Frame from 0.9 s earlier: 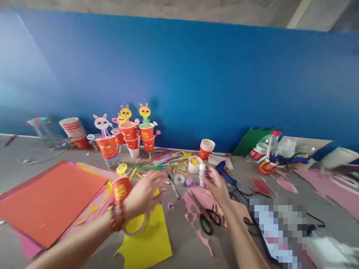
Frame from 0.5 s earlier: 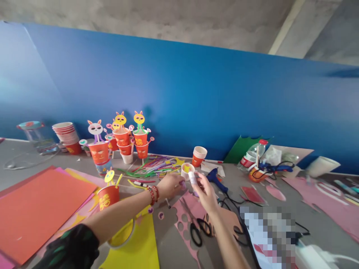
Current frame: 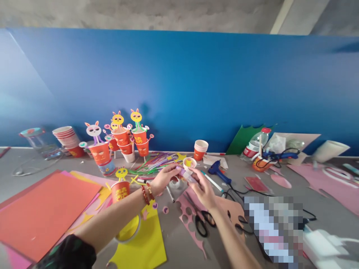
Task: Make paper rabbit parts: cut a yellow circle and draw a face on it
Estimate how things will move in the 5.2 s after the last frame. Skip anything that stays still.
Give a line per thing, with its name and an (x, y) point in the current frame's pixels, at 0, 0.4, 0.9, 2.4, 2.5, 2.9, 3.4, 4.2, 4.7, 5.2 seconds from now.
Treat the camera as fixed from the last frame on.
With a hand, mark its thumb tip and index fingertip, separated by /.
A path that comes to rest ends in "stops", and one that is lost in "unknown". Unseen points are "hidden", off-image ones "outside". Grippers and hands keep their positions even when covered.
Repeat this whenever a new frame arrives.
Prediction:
glue stick: (189, 177) (192, 180) (202, 171) (193, 177) stops
purple glue stick cap: (180, 170) (184, 176) (205, 166) (196, 171) stops
large thin roll of double-sided tape: (127, 228) (127, 228) (127, 228) (129, 226) (128, 226) (151, 220) (160, 210) (152, 198) (152, 199) (154, 202)
left hand: (182, 168)/(185, 171) (185, 175)/(186, 175) (177, 175)/(178, 176) (118, 248)/(127, 244) (122, 242)/(127, 246) (150, 219)/(145, 226) (154, 217)/(161, 225) (153, 211)/(157, 211) (154, 210)/(158, 210) (152, 207)/(157, 208)
right hand: (191, 181)/(188, 168) (189, 183)/(187, 170) (199, 173)/(201, 166) (206, 170)/(207, 173) (201, 173)/(201, 175) (163, 218)/(157, 202) (168, 202)/(164, 199) (162, 206)/(159, 200) (162, 206)/(162, 208) (161, 209)/(160, 211)

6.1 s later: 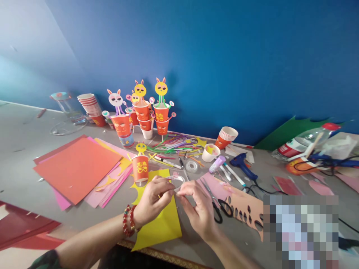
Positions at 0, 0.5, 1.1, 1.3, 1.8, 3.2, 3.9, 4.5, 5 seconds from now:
large thin roll of double-sided tape: (174, 186) (165, 212) stops
small pink circle with purple heart: (182, 190) (182, 190) (182, 189) (183, 189) (177, 175) (179, 186) (180, 187) (179, 184) (183, 192)
left hand: (172, 187)/(174, 194) (169, 231)/(169, 230) (180, 189)/(182, 191) (181, 186)/(182, 187) (178, 182)/(176, 181) (177, 186)/(175, 190) (180, 187)/(177, 191) (181, 184)/(177, 189) (185, 191)/(180, 196)
right hand: (181, 197)/(178, 199) (192, 176)/(190, 175) (200, 172)/(198, 171) (198, 173)/(196, 169) (186, 183)/(182, 173) (180, 185)/(181, 189) (181, 184)/(182, 188) (266, 176)/(267, 163) (257, 202)/(252, 200)

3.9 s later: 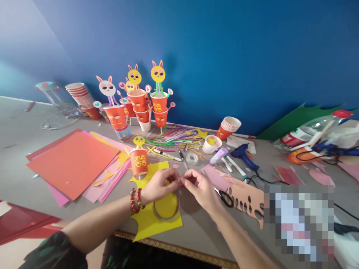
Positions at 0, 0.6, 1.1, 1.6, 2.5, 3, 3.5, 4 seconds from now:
large thin roll of double-sided tape: (166, 205) (166, 205) (166, 205) (166, 205) (166, 205) (166, 205) (167, 205) (176, 184)
small pink circle with purple heart: (181, 180) (181, 178) (185, 185) (183, 187) (185, 186) (184, 190) hidden hidden
left hand: (181, 181)/(177, 184) (182, 178)/(178, 182) (186, 185)/(181, 189) (186, 187)/(180, 190) (175, 178)/(175, 181) (170, 177)/(176, 173) (165, 224)/(167, 218) (178, 196)/(177, 197)
right hand: (182, 177)/(183, 181) (277, 169)/(278, 155) (265, 196)/(259, 194) (184, 186)/(188, 192) (184, 183)/(189, 189) (186, 187)/(188, 190) (182, 201)/(177, 204) (188, 195)/(187, 189)

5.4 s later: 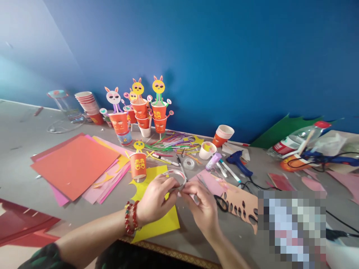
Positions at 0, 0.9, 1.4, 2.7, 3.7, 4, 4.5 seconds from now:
large thin roll of double-sided tape: (175, 182) (175, 187) (163, 204) stops
small pink circle with purple heart: (168, 181) (168, 181) (168, 181) (183, 178) (179, 185) stops
left hand: (176, 190)/(179, 192) (173, 188)/(173, 193) (167, 208)/(167, 210) (174, 186)/(179, 185) (175, 185)/(175, 188) (175, 185)/(175, 189) (177, 188)/(176, 190)
right hand: (183, 193)/(182, 196) (183, 196)/(182, 198) (192, 181)/(192, 182) (185, 185)/(185, 179) (182, 184)/(182, 189) stops

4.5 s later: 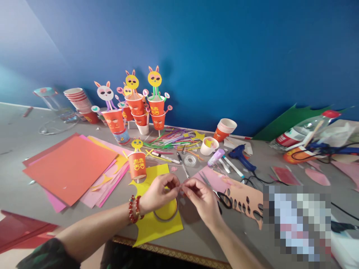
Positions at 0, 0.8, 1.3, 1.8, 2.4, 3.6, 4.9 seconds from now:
left hand: (179, 188)/(178, 190) (181, 192)/(178, 193) (183, 189)/(179, 193) (180, 187)/(177, 191) (177, 189)/(177, 193) (178, 187)/(177, 190) (180, 180)/(173, 184)
right hand: (184, 186)/(184, 191) (183, 188)/(187, 193) (183, 186)/(188, 194) (185, 188)/(185, 188) (185, 189)/(181, 192) (192, 185)/(195, 191) (197, 180)/(193, 186)

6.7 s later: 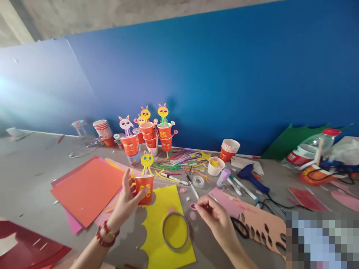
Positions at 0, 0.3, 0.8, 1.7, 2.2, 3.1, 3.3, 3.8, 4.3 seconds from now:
small pink circle with purple heart: (194, 206) (211, 204) (214, 193) (212, 193) (211, 193) (210, 194) (210, 194) (212, 194) (214, 196)
red paper cup rabbit with yellow face and arms: (144, 189) (168, 200) (182, 207) (182, 206) (182, 206) (182, 208) stops
left hand: (146, 185)/(131, 169) (171, 204)/(166, 176) (184, 205)/(178, 178) (185, 207)/(180, 181) (185, 206)/(181, 182) (186, 208)/(182, 182) (186, 208)/(182, 182) (186, 207)/(185, 185) (186, 209)/(185, 187)
right hand: (197, 205)/(199, 211) (217, 201)/(218, 209) (217, 189)/(222, 197) (213, 190)/(216, 197) (212, 191)/(216, 197) (211, 191)/(213, 188) (211, 191)/(212, 187) (211, 192)/(212, 187) (213, 193)/(214, 186)

